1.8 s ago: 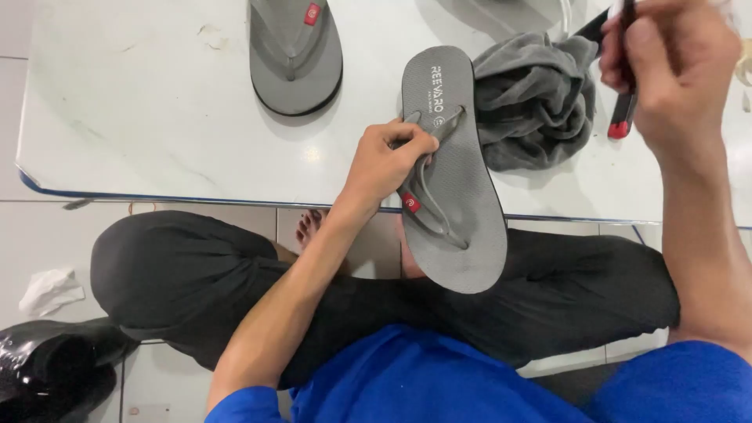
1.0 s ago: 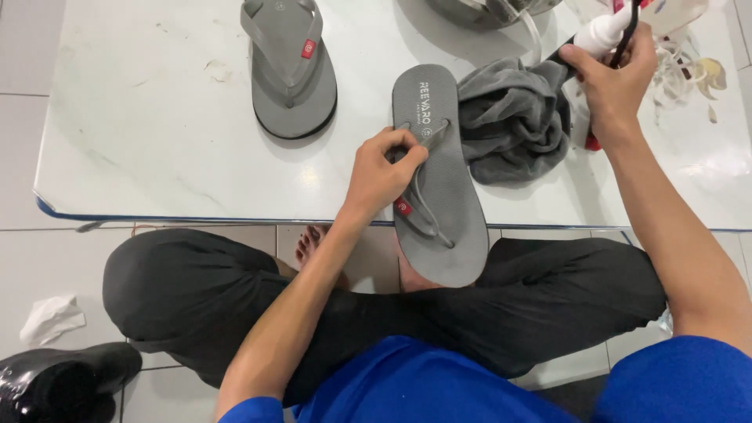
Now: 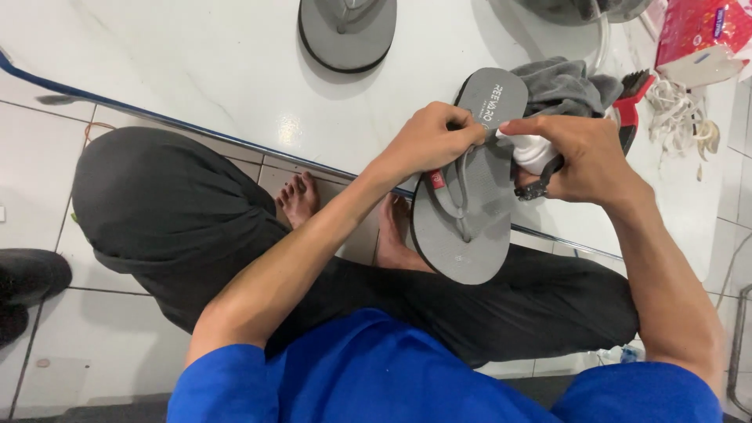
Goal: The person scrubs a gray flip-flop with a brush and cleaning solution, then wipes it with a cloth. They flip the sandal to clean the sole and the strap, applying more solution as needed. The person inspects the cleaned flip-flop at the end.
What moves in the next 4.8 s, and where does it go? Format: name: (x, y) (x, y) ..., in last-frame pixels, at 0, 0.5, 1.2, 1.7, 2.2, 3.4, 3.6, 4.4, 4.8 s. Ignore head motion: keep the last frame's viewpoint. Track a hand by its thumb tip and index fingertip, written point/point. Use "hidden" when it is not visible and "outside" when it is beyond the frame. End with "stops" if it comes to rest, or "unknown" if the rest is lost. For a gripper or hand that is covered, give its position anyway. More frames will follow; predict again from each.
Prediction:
gray flip-flop: (475, 179) (473, 176) (484, 159) (486, 145) (487, 153) (486, 157) stops
black toothbrush: (546, 176) (538, 172) (667, 58) (607, 83) (542, 109) (545, 108) (542, 113) (547, 107) (540, 107)
black and white pump bottle: (532, 152) (539, 148) outside outside stops
left hand: (480, 136)/(472, 154) (482, 137)/(470, 155) (485, 124)/(474, 139) (485, 119)/(477, 128) (482, 126)/(476, 139) (481, 134)/(481, 140) (483, 135)/(482, 141) (478, 132)/(477, 136) (476, 132)/(474, 139)
right hand: (526, 175)/(509, 127) (527, 169)/(508, 126) (676, 59)/(723, 35) (751, 125)/(701, 138) (549, 113)/(550, 109) (551, 110)/(552, 118) (552, 111)/(554, 120) (557, 99)/(565, 111) (552, 98)/(559, 110)

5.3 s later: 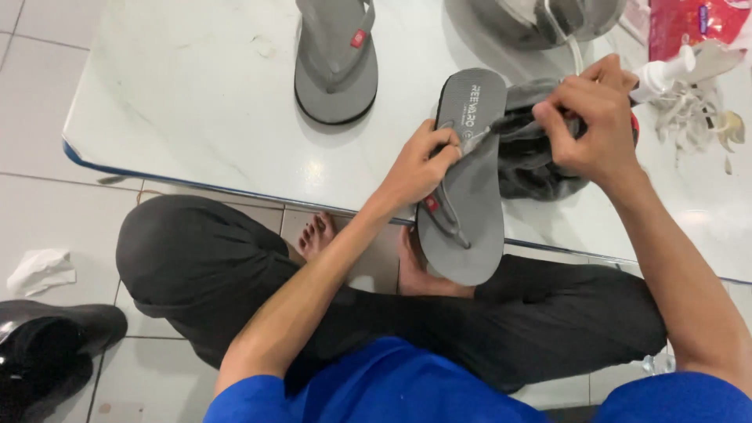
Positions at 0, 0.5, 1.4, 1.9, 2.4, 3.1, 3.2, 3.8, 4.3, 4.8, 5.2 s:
gray flip-flop: (466, 179) (468, 175) (464, 179) (464, 173) (466, 163) stops
black toothbrush: (529, 113) (503, 132) (503, 136) (520, 112) (485, 125) (482, 125) (469, 135) (480, 122) (467, 135) stops
left hand: (456, 152)/(457, 159) (454, 150)/(455, 156) (450, 152)/(453, 160) (450, 151)/(452, 159) (447, 145)/(449, 153) (444, 144)/(440, 154) (441, 140)/(439, 152) (439, 143)/(443, 151) (437, 142)/(440, 150) (441, 146)/(450, 146) (442, 147)/(448, 153)
right hand: (542, 111)/(549, 124) (508, 127)/(515, 133) (512, 125)/(520, 132) (531, 97)/(535, 107) (500, 131)/(510, 140) (493, 125)/(504, 140) (484, 143)/(491, 151) (495, 126)/(506, 137) (490, 144)/(488, 142) (485, 143)/(493, 152) (488, 140)/(500, 148)

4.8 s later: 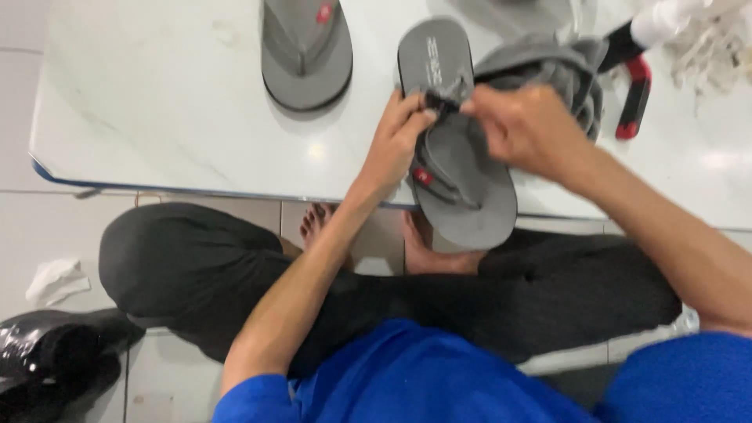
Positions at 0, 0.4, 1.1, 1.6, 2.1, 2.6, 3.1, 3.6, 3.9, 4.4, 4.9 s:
gray flip-flop: (454, 136) (454, 134) (454, 151) (454, 132) (456, 143) (450, 148) (459, 148) (455, 146) (454, 149) (451, 138) (450, 133)
black toothbrush: (457, 107) (457, 108) (464, 118) (476, 83) outside outside outside outside (600, 21) (486, 91) (488, 79)
left hand: (430, 118)/(440, 118) (430, 119)/(438, 125) (431, 121)/(434, 129) (430, 118)/(432, 130) (431, 116)/(435, 128) (432, 122)/(433, 132) (436, 119)/(441, 136) (437, 119)/(441, 134) (436, 119)/(440, 131) (428, 117)/(428, 133) (430, 119)/(429, 131)
right hand: (478, 111)/(486, 120) (480, 108)/(492, 116) (491, 103)/(490, 107) (487, 96)/(496, 104) outside outside outside outside (607, 33)/(590, 4) (499, 120)/(477, 107) (503, 111)/(480, 95)

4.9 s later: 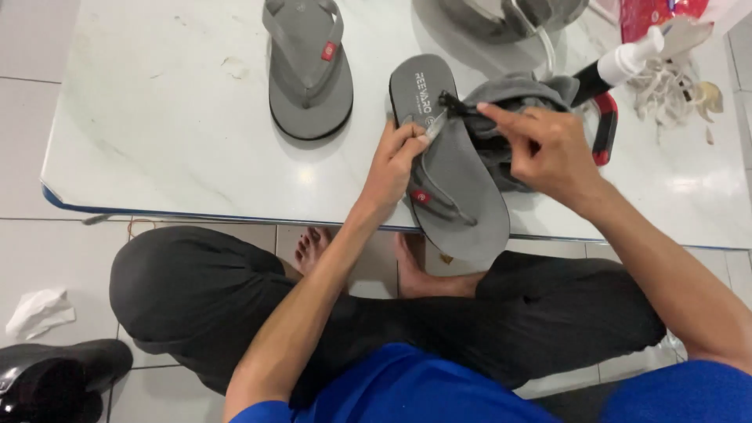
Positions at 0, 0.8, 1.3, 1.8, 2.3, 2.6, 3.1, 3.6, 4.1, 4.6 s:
gray flip-flop: (448, 162) (448, 175) (444, 174) (448, 181) (443, 171) (439, 172) (439, 177) (436, 187) (434, 186) (433, 177)
black toothbrush: (482, 114) (473, 147) (464, 137) (554, 94) (449, 137) (484, 101) (461, 113) (467, 131) (441, 174) (479, 107)
gray cloth: (517, 106) (517, 106) (517, 106) (520, 148) (536, 150) (508, 171) (540, 176) (552, 179) (566, 146) (552, 169)
left hand: (429, 149)/(427, 160) (427, 143)/(424, 157) (424, 153)/(422, 165) (434, 155)/(434, 164) (435, 158)/(431, 160) (425, 159)/(423, 166) (419, 161)/(417, 171) (420, 160)/(416, 172) (428, 158)/(425, 166) (419, 167)/(420, 172)
right hand: (497, 142)/(476, 128) (497, 140)/(479, 129) (496, 128)/(479, 127) (536, 111)/(542, 104) (443, 141)/(438, 127) (461, 125)/(467, 114) (461, 123)/(461, 113) (464, 142)/(462, 129) (444, 165)/(433, 157) (467, 123)/(468, 110)

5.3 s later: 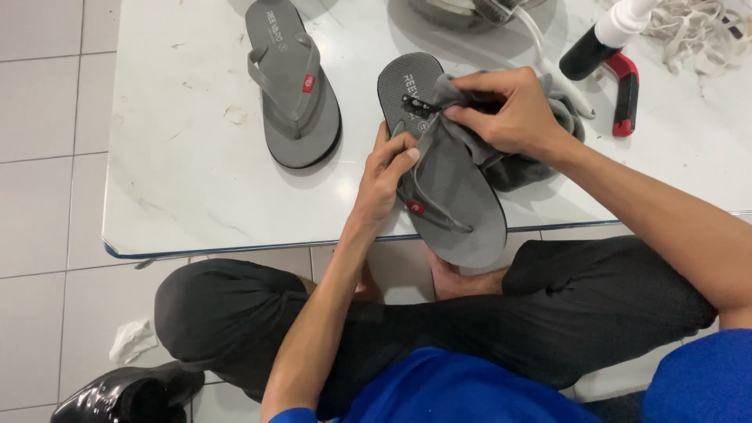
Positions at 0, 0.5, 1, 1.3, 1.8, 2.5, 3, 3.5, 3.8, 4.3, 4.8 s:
gray flip-flop: (439, 162) (441, 171) (426, 165) (419, 169) (418, 169) (425, 168) (424, 168) (436, 194) stops
black toothbrush: (451, 107) (451, 106) (533, 42) (565, 47) (452, 67) (494, 47) (440, 72) (468, 78) (475, 120) (495, 122) (575, 53)
gray cloth: (511, 155) (503, 153) (508, 121) (524, 130) (485, 142) (490, 134) (496, 139) (479, 145) (467, 148) (472, 152) (470, 137)
left hand: (416, 157)/(416, 168) (425, 166)/(425, 172) (418, 143)/(393, 109) (438, 153)/(416, 118) (404, 157)/(372, 110) (379, 173)/(383, 138) (373, 175)/(379, 130) (420, 116)/(422, 123) (391, 144)/(401, 144) (440, 166)/(457, 146) (404, 118)/(413, 129)
right hand: (454, 112)/(444, 89) (457, 114)/(452, 89) (521, 48)/(526, 48) (529, 96)/(528, 76) (442, 104)/(436, 80) (451, 94)/(453, 85) (427, 90)/(425, 79) (479, 100)/(468, 78) (505, 117)/(485, 110) (517, 111)/(487, 112) (605, 50)/(597, 59)

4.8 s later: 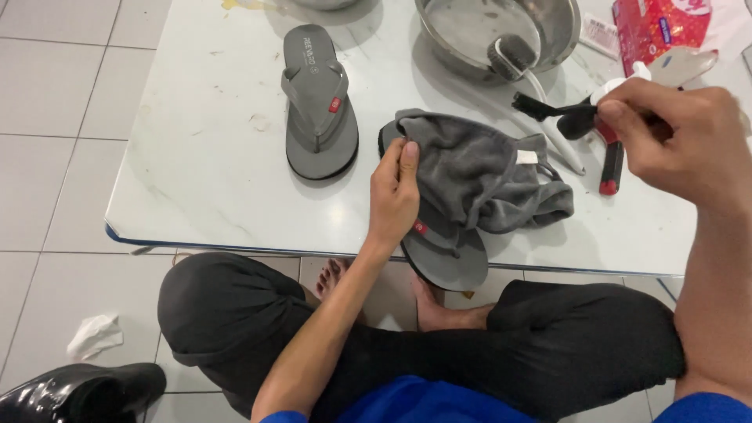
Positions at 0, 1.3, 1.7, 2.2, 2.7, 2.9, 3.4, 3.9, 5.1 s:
gray flip-flop: (435, 226) (418, 202) (421, 212) (423, 185) (255, 157) (250, 158) (400, 179) (417, 169) (423, 163)
black toothbrush: (573, 110) hidden hidden (536, 84) (433, 196) (404, 228) (620, 73) (472, 118) (471, 105)
gray cloth: (476, 174) (523, 138) (489, 190) (485, 145) (455, 168) (453, 181) (510, 127) (456, 191) (465, 186)
left hand: (417, 150)/(423, 162) (401, 186)/(373, 142) (401, 190)/(395, 149) (405, 183)/(388, 106) (261, 180)/(258, 166) (284, 192)/(270, 176) (384, 185)/(403, 114) (421, 195)/(393, 111) (358, 128)/(344, 107)
right hand: (600, 111)/(592, 117) (609, 68)/(593, 65) (439, 185)/(433, 181) (502, 107)/(492, 115) (392, 197)/(375, 189) (424, 218)/(405, 215) (561, 89)/(549, 77) (440, 161)/(431, 152) (443, 120)/(441, 119)

